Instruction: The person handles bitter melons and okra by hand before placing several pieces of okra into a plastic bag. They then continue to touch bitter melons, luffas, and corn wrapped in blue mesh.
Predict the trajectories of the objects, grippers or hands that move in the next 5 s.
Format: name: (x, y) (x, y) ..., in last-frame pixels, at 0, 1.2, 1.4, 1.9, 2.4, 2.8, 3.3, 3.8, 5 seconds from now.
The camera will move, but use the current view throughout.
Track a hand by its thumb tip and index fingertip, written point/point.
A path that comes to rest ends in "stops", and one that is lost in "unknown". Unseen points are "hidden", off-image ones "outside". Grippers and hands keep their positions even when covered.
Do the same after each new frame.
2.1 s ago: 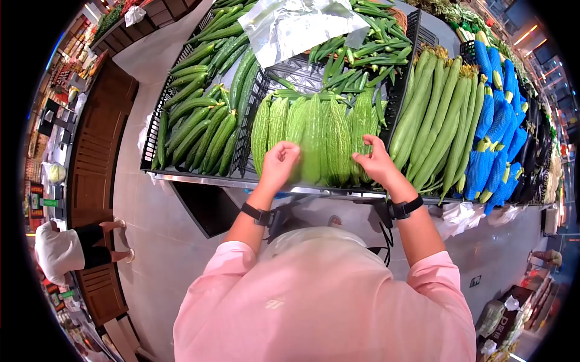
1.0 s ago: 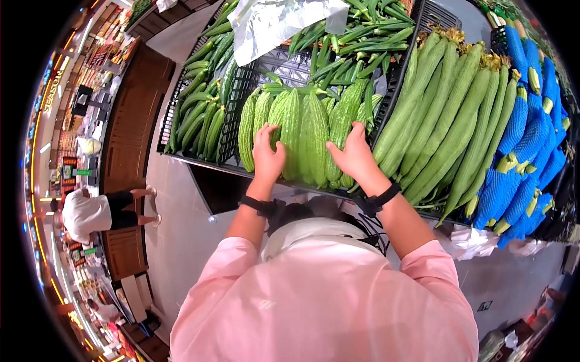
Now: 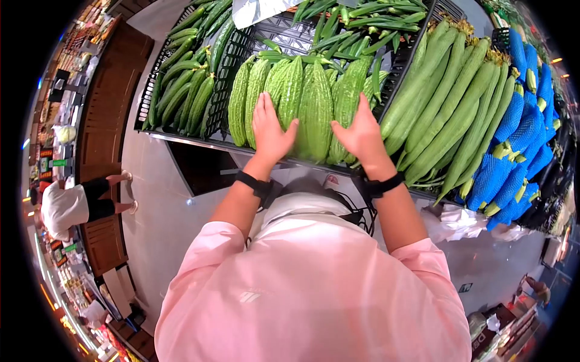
large bitter melon: (347, 107) (291, 87) (272, 95) (243, 108) (236, 111) (236, 118) (230, 123) (184, 146) (245, 90)
left hand: (294, 121)/(265, 93) (270, 79)/(296, 74) (255, 89)/(281, 83) (221, 104)/(241, 95) (216, 103)/(226, 106) (216, 106)/(230, 106) (201, 119)/(217, 115) (184, 148)/(189, 138) (248, 101)/(235, 79)
right hand: (335, 121)/(366, 95) (317, 147)/(317, 95) (300, 158)/(302, 104) (272, 126)/(272, 109) (260, 124)/(258, 119) (260, 119)/(255, 137) (258, 123)/(255, 137) (296, 99)/(303, 84) (277, 108)/(308, 73)

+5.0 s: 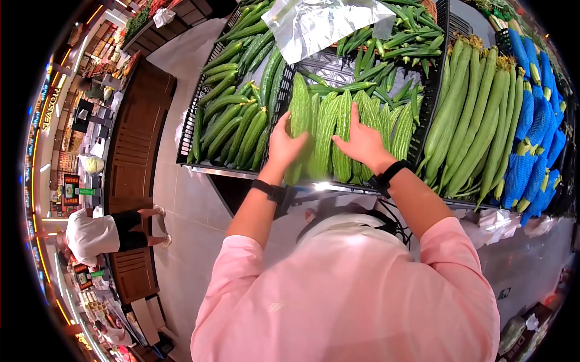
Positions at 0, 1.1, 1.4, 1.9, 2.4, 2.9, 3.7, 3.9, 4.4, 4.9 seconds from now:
slender bitter melon: (367, 113) (367, 113) (367, 113) (367, 113) (367, 113) (357, 125) (362, 125) stops
left hand: (304, 132)/(288, 112) (335, 153)/(325, 128) (329, 155)/(318, 134) (329, 147)/(312, 129) (333, 150)/(316, 130) stops
right hand: (336, 138)/(358, 104) (339, 140)/(362, 106) (341, 134)/(363, 113) (348, 145)/(354, 126) (365, 141)/(381, 114) (354, 138)/(373, 117) (362, 145)/(374, 119) (363, 147)/(370, 122) (359, 151)/(369, 123) (353, 163)/(371, 128)

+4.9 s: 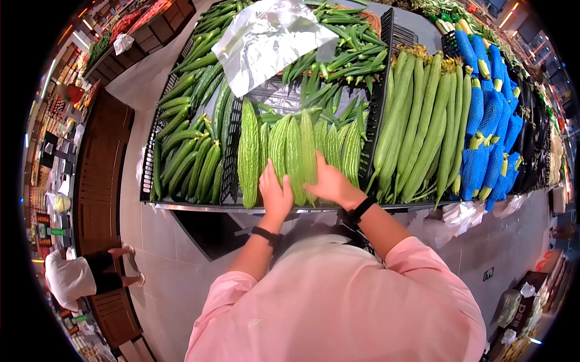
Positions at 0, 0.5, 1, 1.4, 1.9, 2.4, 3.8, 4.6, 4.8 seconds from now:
small handful of okra: hidden hidden hidden hidden hidden (356, 120) (262, 176) (226, 195) (230, 195)
left hand: (286, 178)/(269, 160) (285, 177)/(269, 160) (287, 178)/(269, 159) (286, 176)/(269, 159) (293, 183)/(291, 164) (301, 185)/(299, 166) (256, 170)/(264, 172) (219, 194)/(226, 189) (220, 194)/(227, 188)
right hand: (306, 186)/(320, 150) (315, 189)/(319, 158) (305, 193)/(322, 157) (309, 191)/(323, 156) (308, 158)/(313, 132) (353, 135)/(354, 119) (317, 151)/(304, 162) (342, 103)/(344, 108) (327, 99)/(336, 104)

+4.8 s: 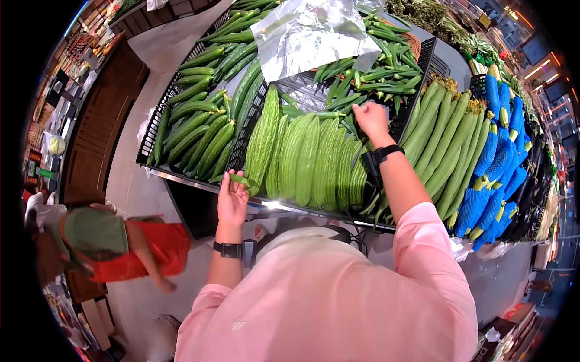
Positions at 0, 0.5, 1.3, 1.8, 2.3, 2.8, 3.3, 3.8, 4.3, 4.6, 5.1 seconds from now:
small handful of okra: (234, 178) (242, 183) (293, 161) (253, 192) (254, 195) (312, 169) (351, 148) (415, 74) hidden hidden hidden
single okra pod: hidden hidden hidden hidden (358, 114) (337, 135) (348, 169) (442, 141) (415, 101) (418, 64) (414, 61)
left hand: (224, 175)/(232, 171) (229, 177)/(238, 174) (281, 152)/(293, 144) (247, 184)/(255, 175) (250, 188)/(259, 173) (300, 150)/(325, 152) (348, 135)/(361, 136) (413, 53)/(419, 60) (354, 91)/(361, 91) (273, 113)/(291, 105) (238, 149)/(257, 137)
right hand: (353, 108)/(361, 114) (340, 114)/(332, 112) (328, 152)/(334, 140) (348, 123)/(338, 114) (365, 116)/(361, 112) (343, 149)/(343, 135) (370, 180)/(363, 164) (450, 159)/(454, 149) (420, 122)/(422, 113) (419, 69)/(419, 62) (415, 69)/(418, 55)

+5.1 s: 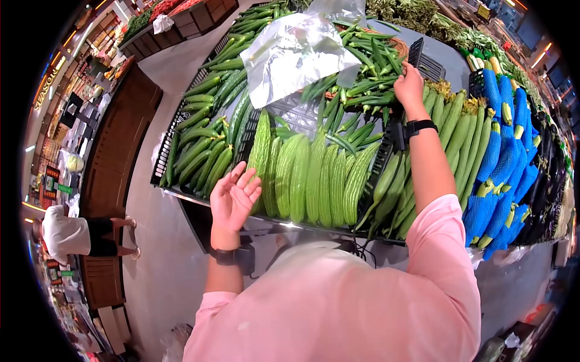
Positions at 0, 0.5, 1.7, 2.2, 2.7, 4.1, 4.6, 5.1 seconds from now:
single okra pod: (399, 67) (393, 70) (404, 137) (433, 45) (381, 41) hidden hidden hidden
left hand: (226, 175)/(242, 163) (200, 172)/(215, 155) (205, 170)/(220, 158) (237, 151)/(257, 140) (312, 141)/(329, 134) (308, 107)/(299, 108) (317, 119)/(314, 117) (319, 141)/(318, 132)
right hand: (401, 76)/(403, 61) (398, 78)/(392, 62) (404, 159)/(417, 143) (420, 47)/(423, 27) (392, 52)/(385, 45) (316, 122)/(336, 110) (320, 123)/(326, 110) (328, 139)/(325, 126)

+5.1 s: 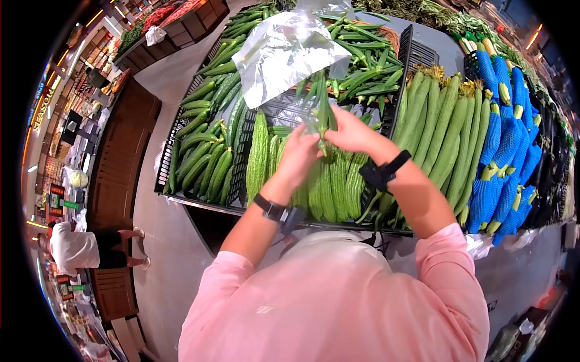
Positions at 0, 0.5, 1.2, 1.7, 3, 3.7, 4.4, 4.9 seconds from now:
bunch of okra pods: (324, 116) (313, 174) (324, 187) (327, 178) (372, 45) (305, 22) hidden hidden
clear plastic bag: (285, 54) (285, 54) (285, 54) (285, 54) (285, 54) (280, 83) (265, 83) (265, 83)
left hand: (315, 135)/(313, 126) (293, 167)/(321, 169) (305, 175)/(326, 172) (307, 167)/(337, 163) (374, 25)/(380, 31) (305, 11)/(296, 14) (292, 120)/(292, 113) (315, 170)/(312, 146)
right hand: (324, 132)/(319, 119) (328, 185)/(317, 167) (342, 187)/(340, 166) (328, 185)/(339, 153) (389, 60)/(389, 56) (383, 66)/(374, 65) (353, 129)/(354, 119) (349, 143)/(363, 131)

